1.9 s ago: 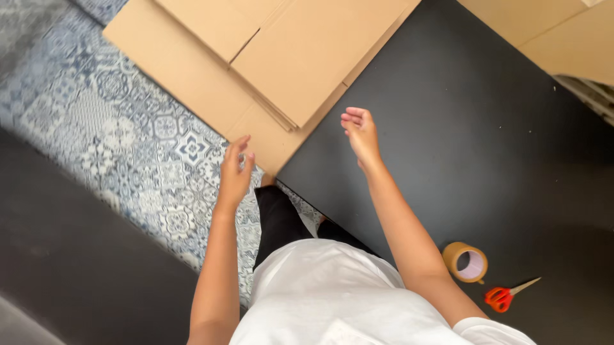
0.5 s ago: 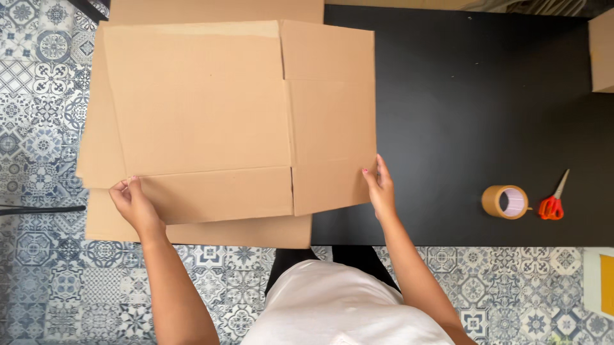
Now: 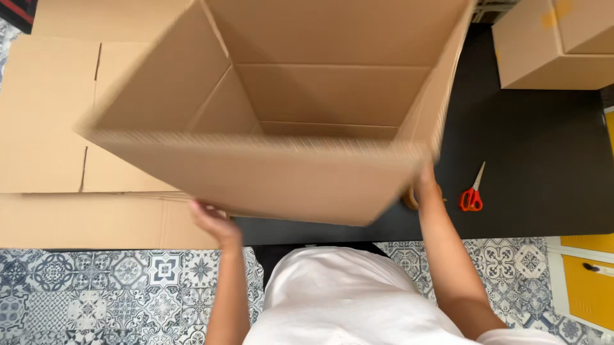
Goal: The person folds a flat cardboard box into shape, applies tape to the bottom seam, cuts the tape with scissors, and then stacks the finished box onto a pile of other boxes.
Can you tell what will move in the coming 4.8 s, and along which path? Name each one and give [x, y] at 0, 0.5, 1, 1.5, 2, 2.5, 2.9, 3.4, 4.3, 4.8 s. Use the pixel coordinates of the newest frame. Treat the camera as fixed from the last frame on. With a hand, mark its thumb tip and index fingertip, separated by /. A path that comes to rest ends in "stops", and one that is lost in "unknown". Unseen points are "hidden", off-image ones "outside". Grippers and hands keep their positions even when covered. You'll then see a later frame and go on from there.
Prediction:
brown cardboard box: [283, 120] [341, 142] [346, 146] [352, 155] [356, 153] [364, 157] [370, 151] [356, 160] [411, 110] [330, 113]
left hand: [192, 202]/[196, 190] [208, 212]/[201, 176] [235, 229]/[244, 185] [269, 224]/[260, 194] [285, 194]/[233, 174] [296, 137]/[286, 107] [350, 166]/[323, 135] [349, 169]/[326, 133] [326, 206]/[296, 165] [276, 177]/[286, 171]
right hand: [402, 149]/[407, 135] [493, 141]/[469, 103] [438, 176]/[415, 150] [444, 160]/[410, 148] [479, 158]/[416, 145] [363, 257]/[373, 217] [465, 244]/[498, 224] [391, 219]/[388, 181] [408, 193]/[431, 138] [407, 189]/[420, 147]

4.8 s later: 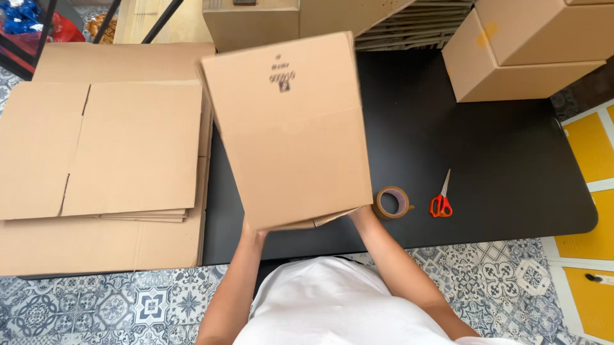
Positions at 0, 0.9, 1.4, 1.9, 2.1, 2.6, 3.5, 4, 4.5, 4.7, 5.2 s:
brown cardboard box: [293, 132] [310, 188] [307, 191] [309, 192] [308, 189] [307, 188] [307, 188] [298, 187] [304, 189] [305, 184] [319, 179]
left hand: [251, 196]/[261, 191] [241, 196]/[239, 173] [314, 218]/[301, 186] [277, 288]/[295, 239] [272, 306]/[298, 240] [306, 218]/[281, 173] [234, 207]/[234, 194] [215, 213]/[201, 185] [287, 269]/[244, 226] [277, 231]/[229, 228] [270, 253]/[283, 218]
right hand: [362, 194]/[372, 156] [365, 183]/[354, 163] [311, 222]/[313, 184] [324, 216]/[322, 185] [324, 216]/[323, 185] [310, 233]/[305, 206] [392, 207]/[388, 178] [351, 113]/[318, 91] [342, 170]/[328, 160] [338, 163]/[328, 157] [334, 145]/[327, 141]

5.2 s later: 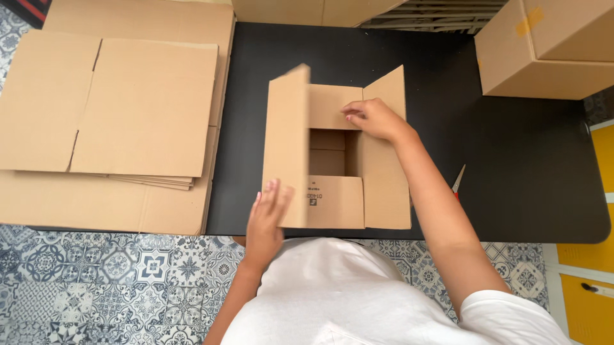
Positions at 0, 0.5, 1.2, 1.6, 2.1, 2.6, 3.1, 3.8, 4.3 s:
brown cardboard box: [331, 153] [316, 154] [317, 154] [320, 153] [317, 152] [313, 151] [311, 160] stops
roll of brown packing tape: [403, 190] [403, 190] [403, 190] [403, 190] [408, 160] [325, 105] [313, 137] [295, 138] [296, 133]
left hand: [274, 222]/[291, 188] [321, 228]/[306, 185] [330, 154]/[330, 130] [338, 139]/[336, 115] [339, 198]/[342, 168] [319, 215]/[333, 200] [305, 144]/[299, 117] [304, 159]/[305, 125] [313, 112]/[311, 112]
right hand: [350, 119]/[343, 115] [328, 153]/[324, 131] [335, 169]/[335, 146] [425, 194]/[442, 213] [414, 170]/[418, 178] [318, 137]/[337, 139] [307, 165]/[325, 170] [302, 168]/[319, 167] [292, 157]/[326, 143]

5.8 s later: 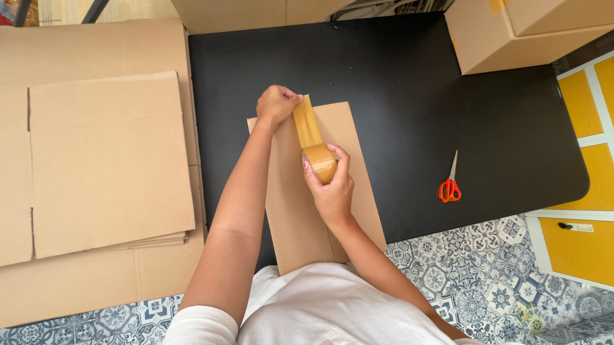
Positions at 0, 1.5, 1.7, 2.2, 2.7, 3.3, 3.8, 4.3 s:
brown cardboard box: [316, 187] [315, 185] [321, 184] [319, 184] [318, 188] [327, 200] [329, 219] [328, 219]
roll of brown packing tape: [319, 163] [319, 160] [320, 161] [320, 160] [320, 166] [348, 251] [362, 323] [356, 316]
left hand: [298, 98]/[298, 100] [302, 111]/[298, 112] [308, 108]/[291, 116] [301, 162]/[293, 133] [340, 269]/[341, 233] [339, 264]/[332, 235] [338, 261]/[333, 242] [335, 258]/[332, 242]
right hand: [305, 165]/[329, 145] [305, 163]/[330, 143] [306, 163]/[330, 143] [306, 162]/[329, 142] [307, 168]/[328, 148] [333, 256]/[354, 229] [345, 330]/[367, 299] [342, 324]/[362, 295]

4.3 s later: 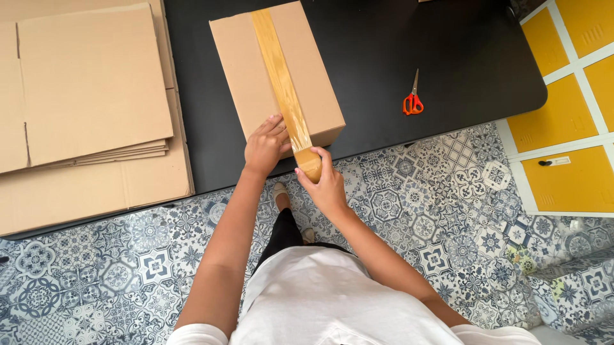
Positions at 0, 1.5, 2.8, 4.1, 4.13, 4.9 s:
brown cardboard box: [277, 81] [278, 74] [279, 42] [278, 27] stops
roll of brown packing tape: [308, 165] [302, 163] [304, 104] [307, 108] [308, 108] [306, 115]
red-handled scissors: [413, 97] [413, 97] [413, 97] [406, 93] [404, 94] [366, 66]
left hand: [296, 142]/[293, 128] [284, 144]/[298, 111] outside [311, 108]/[292, 105] stops
right hand: [295, 170]/[312, 147] [291, 168]/[299, 138] [293, 127]/[305, 104] [396, 103]/[410, 106] [395, 103]/[407, 105] [381, 66]/[371, 65]

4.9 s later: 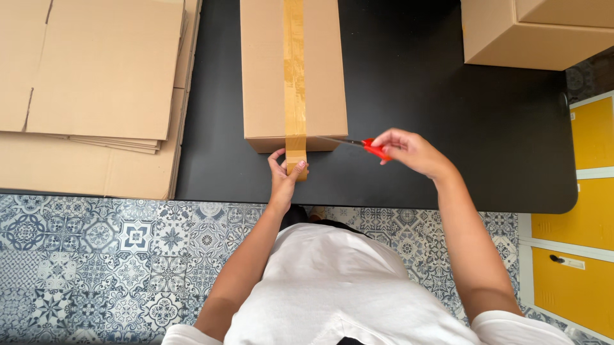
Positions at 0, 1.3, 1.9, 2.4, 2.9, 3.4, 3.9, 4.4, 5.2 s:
roll of brown packing tape: [296, 168] [302, 178] [305, 181] [328, 194] [355, 167] [351, 157] stops
red-handled scissors: [365, 146] [334, 155] [338, 160] [358, 197] [407, 182] [400, 174] stops
left hand: [304, 161]/[285, 151] [308, 173]/[289, 160] [312, 176]/[293, 161] [335, 190]/[323, 177] [367, 182]/[364, 158] [353, 180]/[365, 157] [289, 154]/[299, 143] [295, 138]/[296, 132] [272, 148]/[287, 136]
right hand: [383, 148]/[373, 143] [344, 165]/[340, 148] [350, 165]/[342, 153] [365, 206]/[361, 193] [403, 194]/[417, 189] [395, 187]/[411, 181] [343, 122]/[343, 119] [297, 135]/[297, 132] [284, 133]/[295, 126]

